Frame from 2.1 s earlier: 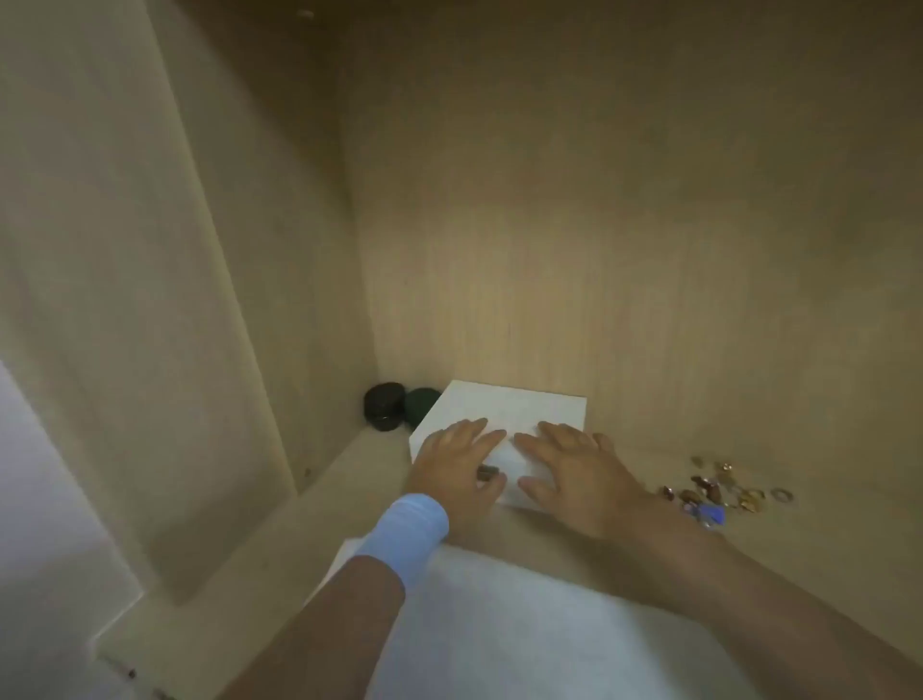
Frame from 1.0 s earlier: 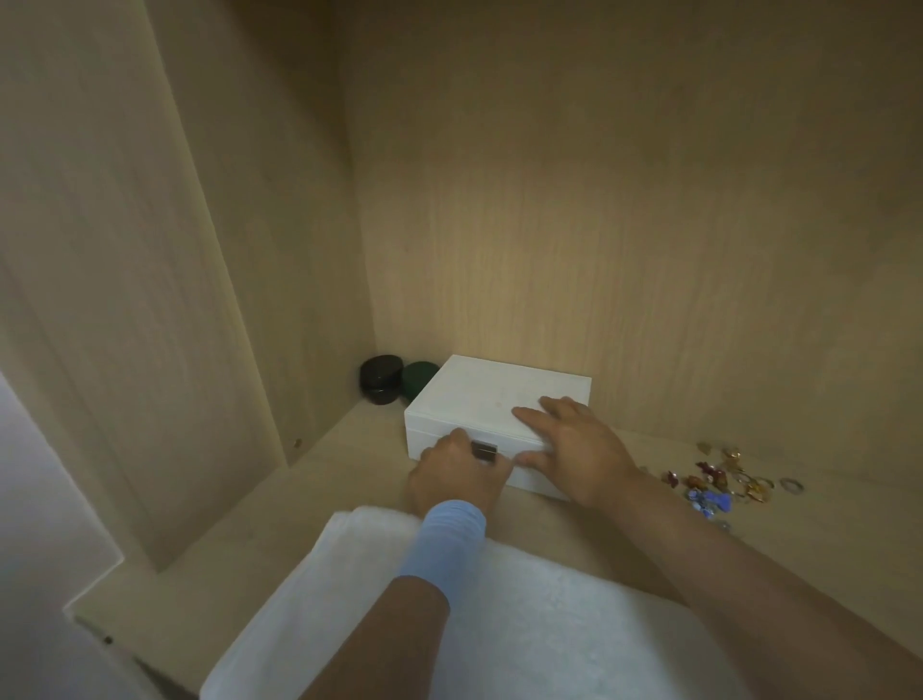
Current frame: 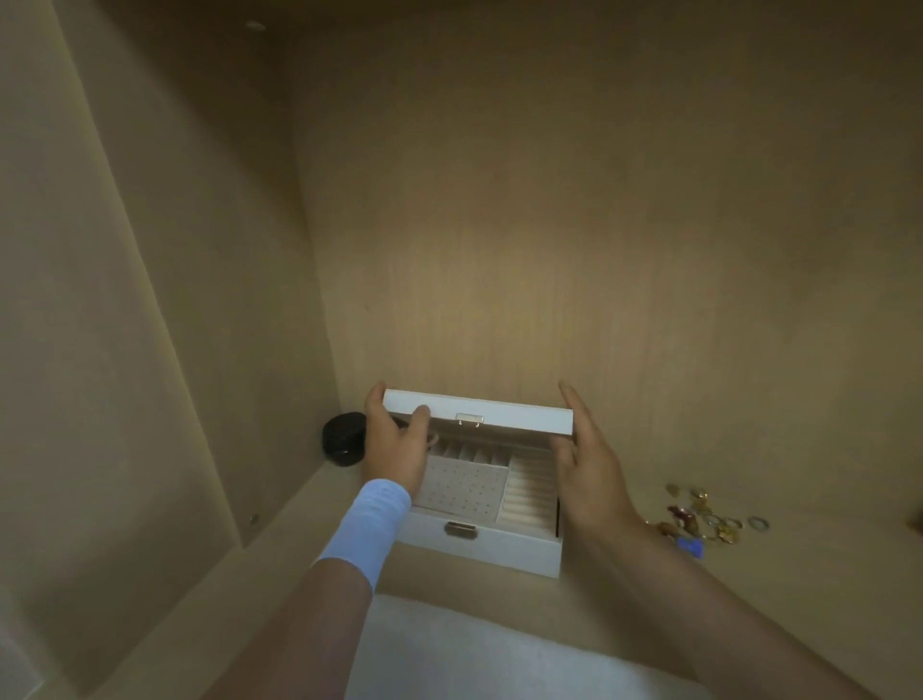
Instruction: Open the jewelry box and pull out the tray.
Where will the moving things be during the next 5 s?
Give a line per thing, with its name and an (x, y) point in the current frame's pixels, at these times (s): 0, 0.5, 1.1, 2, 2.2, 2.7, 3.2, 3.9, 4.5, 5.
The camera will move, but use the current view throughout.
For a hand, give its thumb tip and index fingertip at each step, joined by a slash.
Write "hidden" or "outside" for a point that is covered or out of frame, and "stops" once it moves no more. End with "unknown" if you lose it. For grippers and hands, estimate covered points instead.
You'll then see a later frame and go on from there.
white jewelry box: (476, 483) (475, 484) (495, 426) stops
jewelry organizer tray: (483, 485) (483, 485) (483, 485) (483, 485) (455, 515) (463, 501) (459, 511) (447, 646) (436, 682) outside
left hand: (424, 408)/(388, 380) (433, 385)/(388, 350) (456, 452)/(442, 405) (451, 467)/(466, 458) (454, 463)/(474, 453) (465, 452)/(467, 453) (459, 433)/(468, 440) (460, 610)/(441, 494) outside/(407, 546) outside/(325, 633)
right hand: (556, 431)/(561, 383) (539, 394)/(594, 338) (531, 459)/(546, 396) (514, 468)/(505, 466) (511, 465)/(507, 471) (511, 456)/(508, 462) (498, 432)/(483, 435) (457, 638)/(475, 500) outside/(480, 591) outside/(401, 690)

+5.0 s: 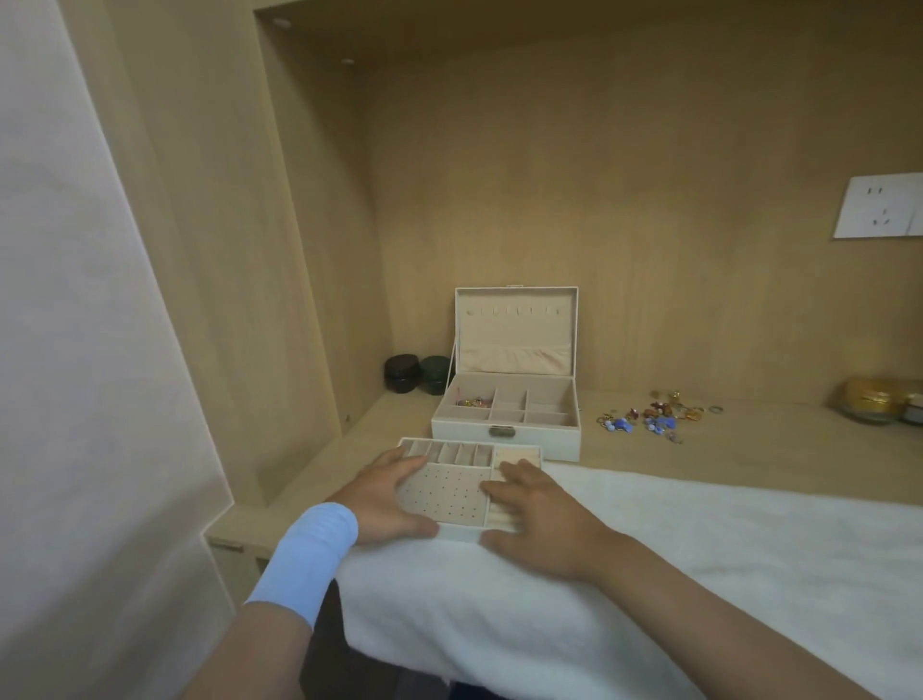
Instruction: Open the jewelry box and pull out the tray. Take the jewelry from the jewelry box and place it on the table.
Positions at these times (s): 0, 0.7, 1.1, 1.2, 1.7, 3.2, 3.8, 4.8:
jewelry organizer tray: (461, 488) (467, 462) stops
tangle of pink cord and silver jewelry: (473, 401) (473, 401) (473, 401) (470, 399) hidden (592, 319) (704, 429) (717, 444)
left hand: (436, 526)/(428, 449) (470, 392)/(478, 372) (461, 376)/(470, 370) (459, 377)/(466, 368) (450, 388)/(451, 358) (589, 281)/(595, 271) (696, 434)/(699, 433) (631, 410)/(599, 391)
right hand: (482, 531)/(482, 474) (509, 405)/(502, 387) (485, 393)/(473, 391) (474, 400)/(470, 401) (481, 407)/(475, 406) (585, 323)/(582, 328) (720, 443)/(717, 445) (653, 430)/(645, 396)

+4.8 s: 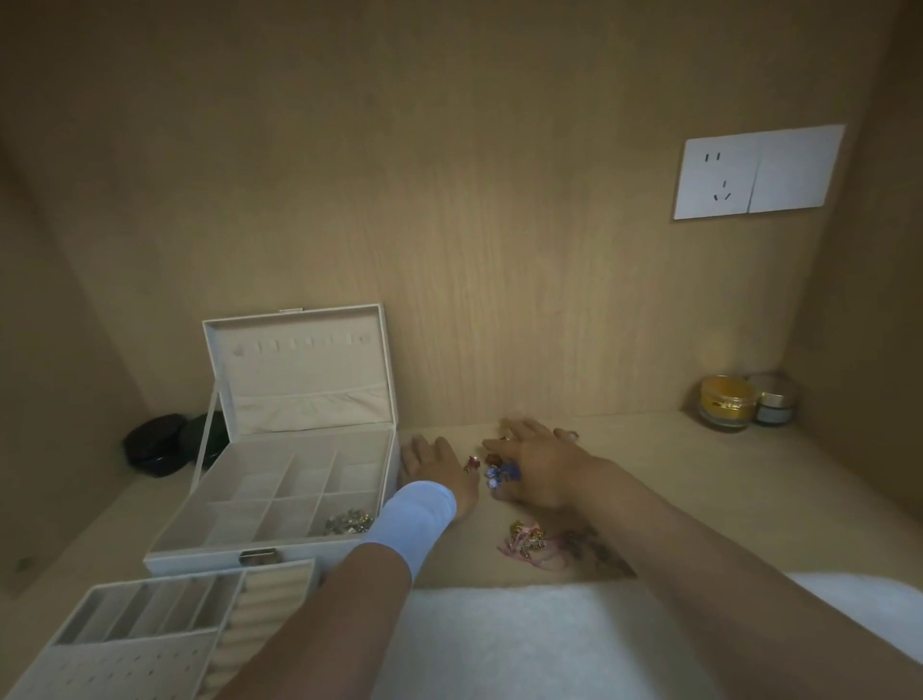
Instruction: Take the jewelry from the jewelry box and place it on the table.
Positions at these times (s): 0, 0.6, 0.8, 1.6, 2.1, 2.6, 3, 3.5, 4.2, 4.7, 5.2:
jewelry organizer tray: (159, 639) (159, 639) (159, 639) (159, 639) (159, 639) (173, 691) (138, 692) (270, 502) (286, 485) (297, 482) (289, 487)
pile of blue and gold earrings and rings: (499, 465) (499, 458) (507, 453) (473, 461) (512, 443) stops
left hand: (469, 462)/(433, 435) (460, 464)/(441, 442) (491, 454)/(466, 423) (453, 450)/(455, 429) (314, 497)/(305, 470) (135, 643)/(115, 578) outside/(42, 617) (202, 561)/(188, 490) (215, 527)/(227, 483) (291, 509)/(290, 465) (279, 517)/(286, 469)
right hand: (493, 491)/(487, 437) (500, 465)/(490, 438) (526, 453)/(499, 437) (478, 458)/(466, 440) (370, 513)/(354, 457) (203, 689)/(257, 566) outside/(180, 612) (296, 553)/(304, 481) (280, 529)/(298, 471) (276, 551)/(347, 451) (282, 551)/(335, 461)

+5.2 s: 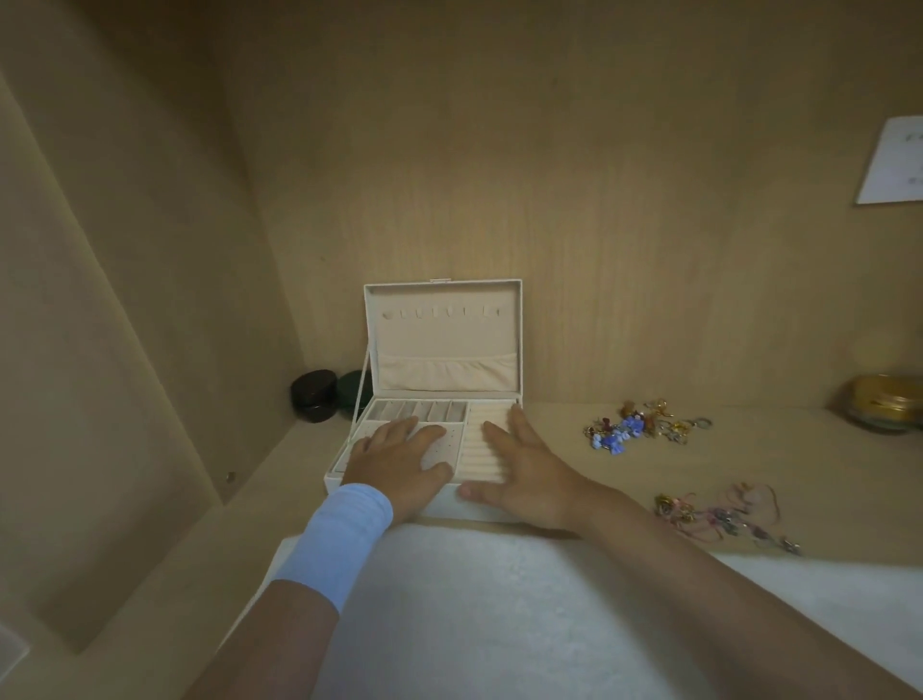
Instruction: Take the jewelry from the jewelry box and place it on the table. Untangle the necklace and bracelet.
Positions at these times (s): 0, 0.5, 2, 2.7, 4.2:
tangle of pink cord and silver jewelry: (721, 518) (734, 515) (726, 518) (735, 500) (737, 503)
left hand: (443, 461)/(442, 422) (691, 485)/(702, 479) (737, 460)/(739, 433) (751, 456)/(767, 463) (763, 462)/(781, 469)
right hand: (457, 488)/(486, 419) (725, 469)/(710, 471) (771, 478)/(762, 470) (808, 398)/(794, 390) (791, 448)/(794, 444)

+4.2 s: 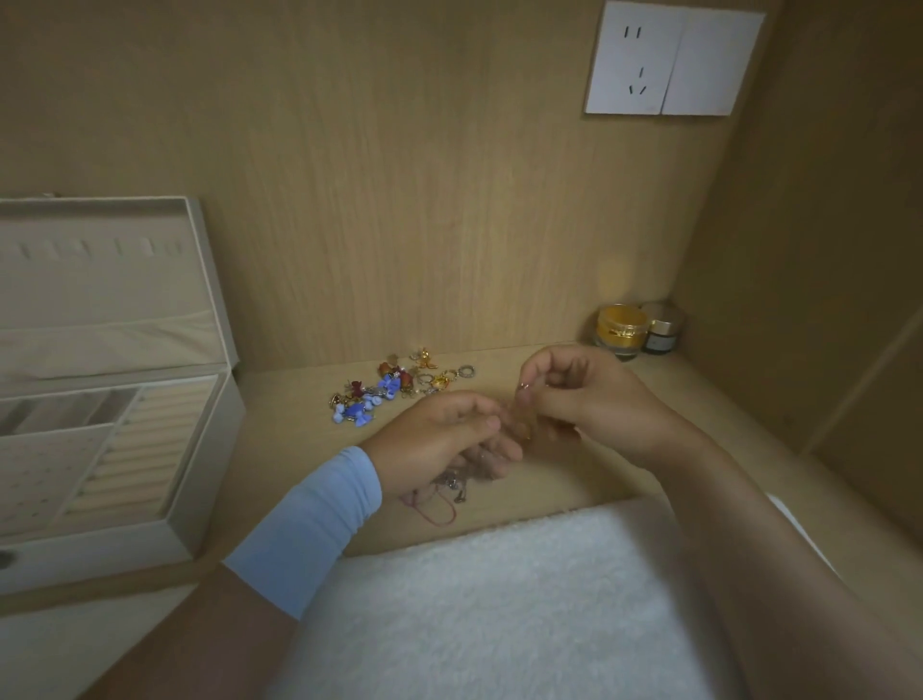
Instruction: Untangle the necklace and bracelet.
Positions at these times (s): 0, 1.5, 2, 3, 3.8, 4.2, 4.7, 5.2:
tangle of pink cord and silver jewelry: (450, 485) (430, 490) (440, 507) stops
gold cord charm bracelet: (427, 461) (427, 461) (425, 459) (420, 454) (416, 441) (425, 446) (394, 436) (361, 416)
left hand: (496, 420)/(513, 425) (404, 454)/(436, 440) (424, 512)/(414, 480) (399, 402)/(408, 412) (382, 394)/(390, 413) (430, 442)/(420, 436) (377, 400)/(380, 411) (359, 394)/(367, 395)
right hand: (522, 400)/(522, 396) (537, 440)/(543, 446) (458, 494)/(454, 478) (471, 428)/(455, 423) (430, 411)/(419, 425) (419, 409)/(421, 421) (425, 437)/(414, 447) (360, 407)/(363, 384)

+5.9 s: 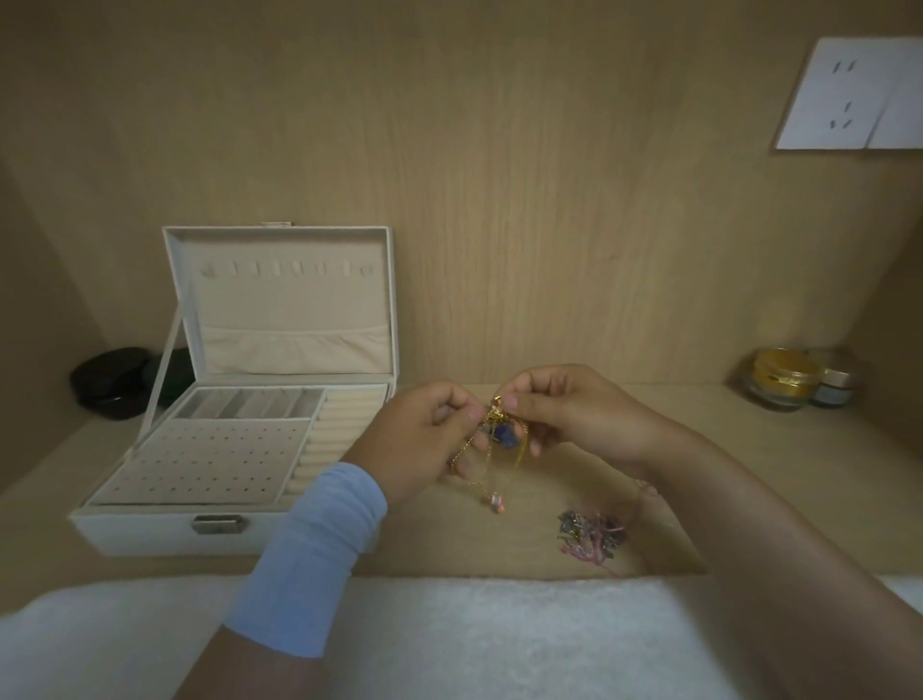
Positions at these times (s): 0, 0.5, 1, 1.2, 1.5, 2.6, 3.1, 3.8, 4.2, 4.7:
gold cord charm bracelet: (493, 445) (502, 443) (493, 441) (500, 432) (499, 391) (547, 351) (558, 388) (633, 391) (743, 411) (758, 441)
left hand: (478, 411)/(482, 426) (491, 428)/(490, 467) (490, 405)/(499, 402) (479, 387)/(490, 392) (486, 332)/(495, 340) (498, 300)/(506, 312) (512, 404)/(509, 393) (585, 378)/(578, 382) (663, 388)/(672, 382) (679, 413)/(683, 413)
right hand: (502, 402)/(494, 413) (509, 399)/(506, 421) (501, 402)/(492, 409) (513, 410)/(498, 401) (527, 439)/(522, 445) (573, 344)/(583, 361) (590, 338)/(641, 366) (696, 364)/(687, 359) (853, 394)/(862, 393) (890, 443)/(857, 436)

